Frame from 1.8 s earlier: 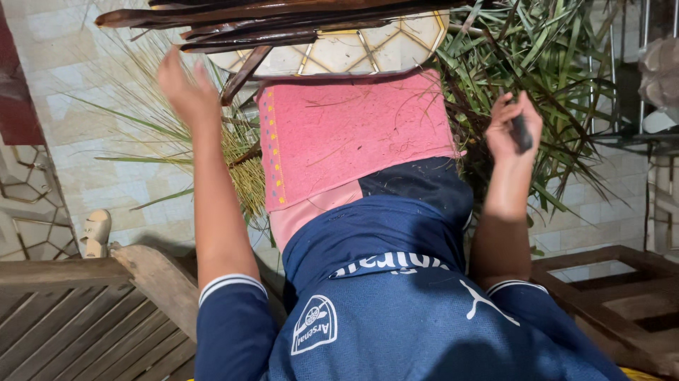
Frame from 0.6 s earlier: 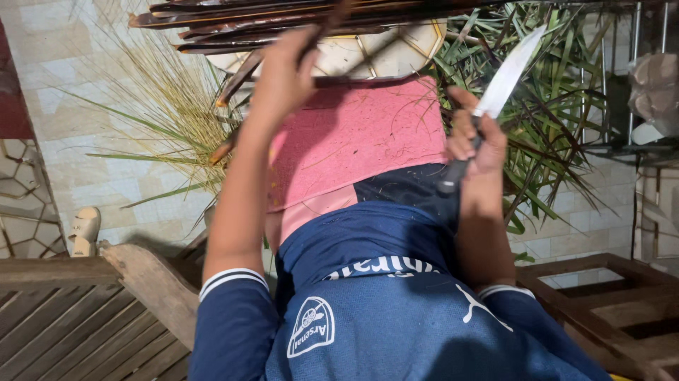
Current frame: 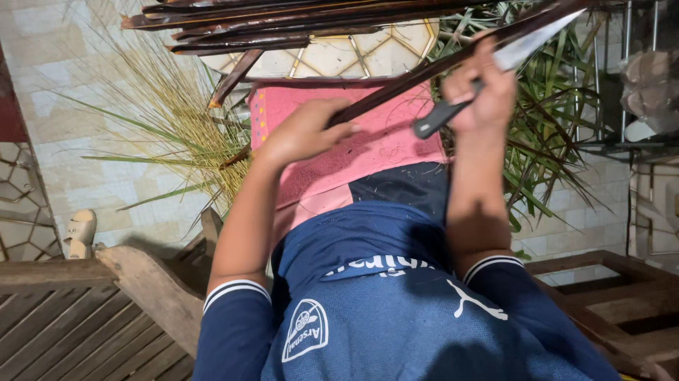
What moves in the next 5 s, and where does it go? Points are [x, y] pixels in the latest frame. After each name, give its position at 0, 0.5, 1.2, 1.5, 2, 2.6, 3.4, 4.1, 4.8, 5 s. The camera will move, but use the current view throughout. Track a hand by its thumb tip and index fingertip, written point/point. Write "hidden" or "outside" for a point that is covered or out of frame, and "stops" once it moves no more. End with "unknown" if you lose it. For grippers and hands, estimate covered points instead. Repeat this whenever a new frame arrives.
black-handled kitchen knife: [493, 70] [431, 125] [395, 132] [399, 129] [415, 121] [424, 100] [405, 112] [434, 109] [445, 111] [450, 109]
long brown palm leaflet with thin midrib: [435, 68] [405, 70] [427, 95] [424, 90] [429, 78] [420, 75] [405, 98] [392, 104] [381, 112] [360, 116]
left hand: [363, 130]/[348, 126] [360, 113]/[367, 108] [378, 135]/[381, 126] [378, 124]/[380, 120] [350, 128]/[359, 129] [312, 135]/[314, 125] [381, 113]/[389, 106] [316, 138]/[316, 126] [321, 135]/[319, 134] [289, 140]/[289, 138]
right hand: [482, 46]/[483, 62] [426, 130]/[417, 149] [402, 134]/[395, 122] [398, 134]/[402, 115] [412, 122]/[398, 76] [418, 100]/[430, 95] [405, 117]/[395, 117] [430, 100]/[413, 72] [439, 102]/[424, 76] [447, 98]/[433, 76]

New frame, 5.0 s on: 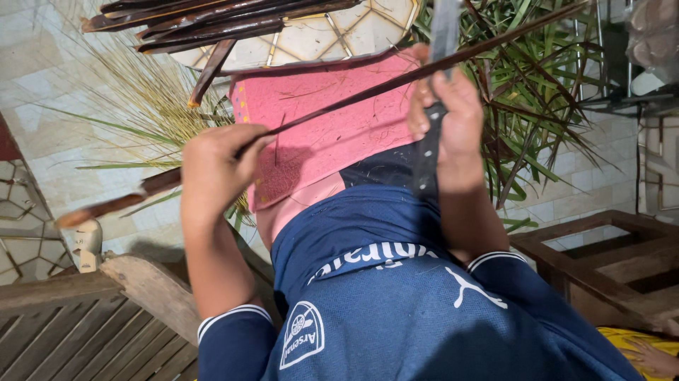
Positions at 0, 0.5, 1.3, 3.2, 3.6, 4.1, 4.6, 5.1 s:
black-handled kitchen knife: [438, 87] [455, 90] [449, 89] [656, 108] [441, 98] [438, 90] [408, 122] [402, 131]
long brown palm leaflet with thin midrib: [345, 103] [325, 114] [329, 104] [261, 74] [355, 68] [381, 92] [390, 107] [417, 97]
left hand: [270, 137]/[270, 134] [239, 151]/[237, 154] [299, 125]/[304, 120] [253, 92]/[263, 83] [348, 101]/[350, 62] [373, 123]/[353, 134] [374, 127]/[374, 122] [368, 130]/[373, 123]
right hand: [434, 75]/[417, 51] [452, 80]/[432, 59] [449, 73]/[423, 73] outside/[670, 51] [448, 94]/[422, 61] [448, 54]/[398, 51] [413, 125]/[399, 93] [409, 130]/[385, 89]

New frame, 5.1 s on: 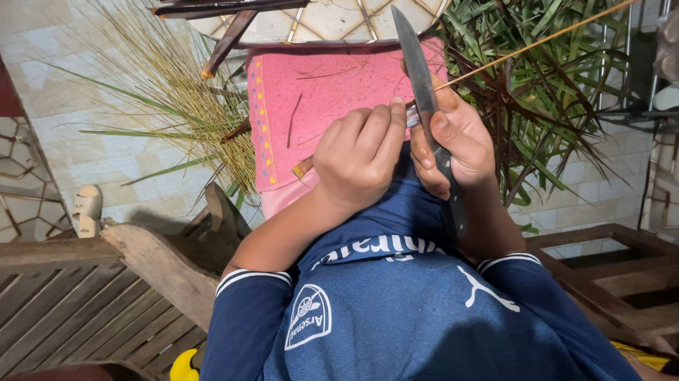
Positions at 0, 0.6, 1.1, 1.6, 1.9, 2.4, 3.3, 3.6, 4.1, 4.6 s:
black-handled kitchen knife: [430, 119] [434, 105] [461, 98] [446, 94] [444, 95] [470, 92] [468, 90] [470, 91] [421, 101] [462, 98]
long brown palm leaflet with thin midrib: [451, 83] [445, 80] [416, 94] [393, 88] [399, 97] [381, 99] [364, 97] [348, 99] [331, 110] [313, 103]
left hand: [396, 113]/[401, 107] [369, 136]/[376, 116] [332, 143]/[335, 138] [327, 132]/[308, 103] [342, 125]/[343, 118] [294, 141]/[298, 140] [269, 138]/[297, 123] [268, 128]/[273, 125] [289, 119]/[304, 111] [217, 127]/[245, 113]
right hand: [437, 118]/[416, 71] [442, 111]/[429, 50] [468, 91]/[442, 40] [451, 90]/[428, 39] [449, 98]/[426, 47] [476, 82]/[456, 23] [474, 78]/[459, 18] [475, 77]/[464, 16] [429, 102]/[427, 82] [474, 82]/[461, 25]

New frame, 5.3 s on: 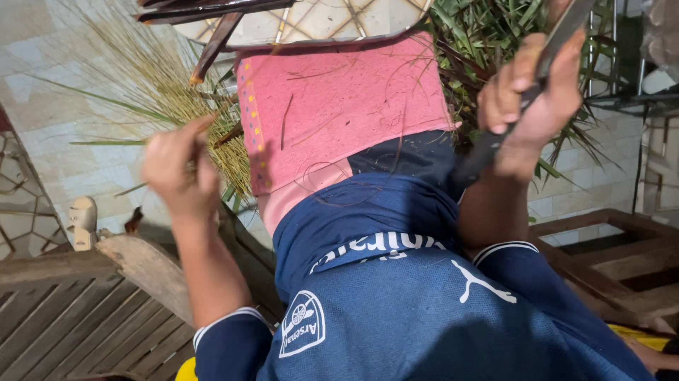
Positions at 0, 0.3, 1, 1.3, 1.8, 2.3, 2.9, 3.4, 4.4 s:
black-handled kitchen knife: [530, 90] [431, 86] [373, 128] [377, 125] [390, 117] [406, 106] [435, 91] [445, 86] [409, 93]
long brown palm leaflet with thin midrib: [239, 106] [351, 105] [385, 86] [387, 93] [370, 116] [365, 118] [342, 123] [320, 126] [337, 109]
left hand: [199, 141]/[214, 124] [327, 120]/[335, 98] [345, 115]/[348, 110] [356, 122]/[360, 118] [353, 130]/[359, 127] [342, 141]/[350, 135] [296, 155]/[308, 149] [261, 158]/[272, 155] [310, 128]/[317, 125]
right hand: [568, 51]/[533, 65] [419, 65]/[403, 59] [385, 129]/[353, 104] [381, 126]/[352, 95] [392, 114]/[371, 96] [409, 98]/[397, 109] [436, 79]/[404, 38] [448, 72]/[416, 32] [415, 88]/[413, 102]

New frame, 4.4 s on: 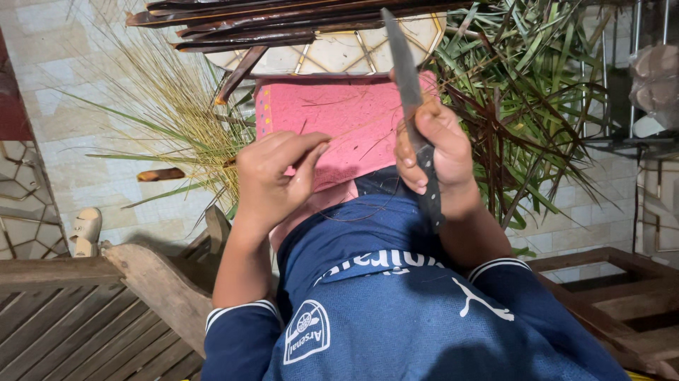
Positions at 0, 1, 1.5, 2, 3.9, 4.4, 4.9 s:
black-handled kitchen knife: [415, 119] [383, 150] [435, 119] [444, 117] [407, 138] [472, 131] [554, 124]
long brown palm leaflet with thin midrib: [350, 129] [355, 146] [340, 155] [325, 159] hidden hidden [109, 182]
left hand: [325, 145]/[332, 142] [343, 157]/[350, 144] [349, 179]/[333, 157] [318, 188]/[306, 167] unknown
right hand: [421, 114]/[419, 126] [386, 147]/[358, 118] [435, 114]/[410, 87] [446, 117]/[418, 75] [387, 175]/[377, 135] [437, 161]/[449, 147] [545, 93]/[534, 98]

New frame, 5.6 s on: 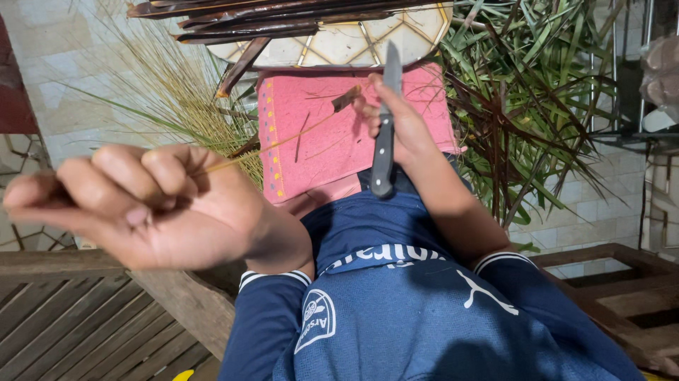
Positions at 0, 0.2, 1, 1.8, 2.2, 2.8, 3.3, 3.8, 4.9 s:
black-handled kitchen knife: [387, 114] [383, 118] [466, 75] [410, 122] [412, 125] [480, 95] [493, 97] [564, 98] [406, 113]
long brown palm leaflet with thin midrib: [212, 166] [218, 198] [368, 95] [388, 112] [393, 117] [379, 143] [382, 142] [377, 145] [390, 110]
left hand: [39, 227]/[23, 200] [27, 284]/[13, 275] [361, 104]/[366, 97] [390, 110]/[401, 112] [393, 116]/[403, 124] [376, 147]/[374, 169] [392, 145]/[391, 153] [374, 157]/[394, 145] [397, 115]/[409, 119]
right hand: [373, 85]/[372, 83] [370, 93]/[368, 82] [465, 48]/[486, 19] [406, 129]/[407, 76] [405, 132]/[402, 75] [473, 83]/[481, 37] [493, 73]/[494, 43] [610, 60]/[607, 31] [413, 123]/[405, 75]

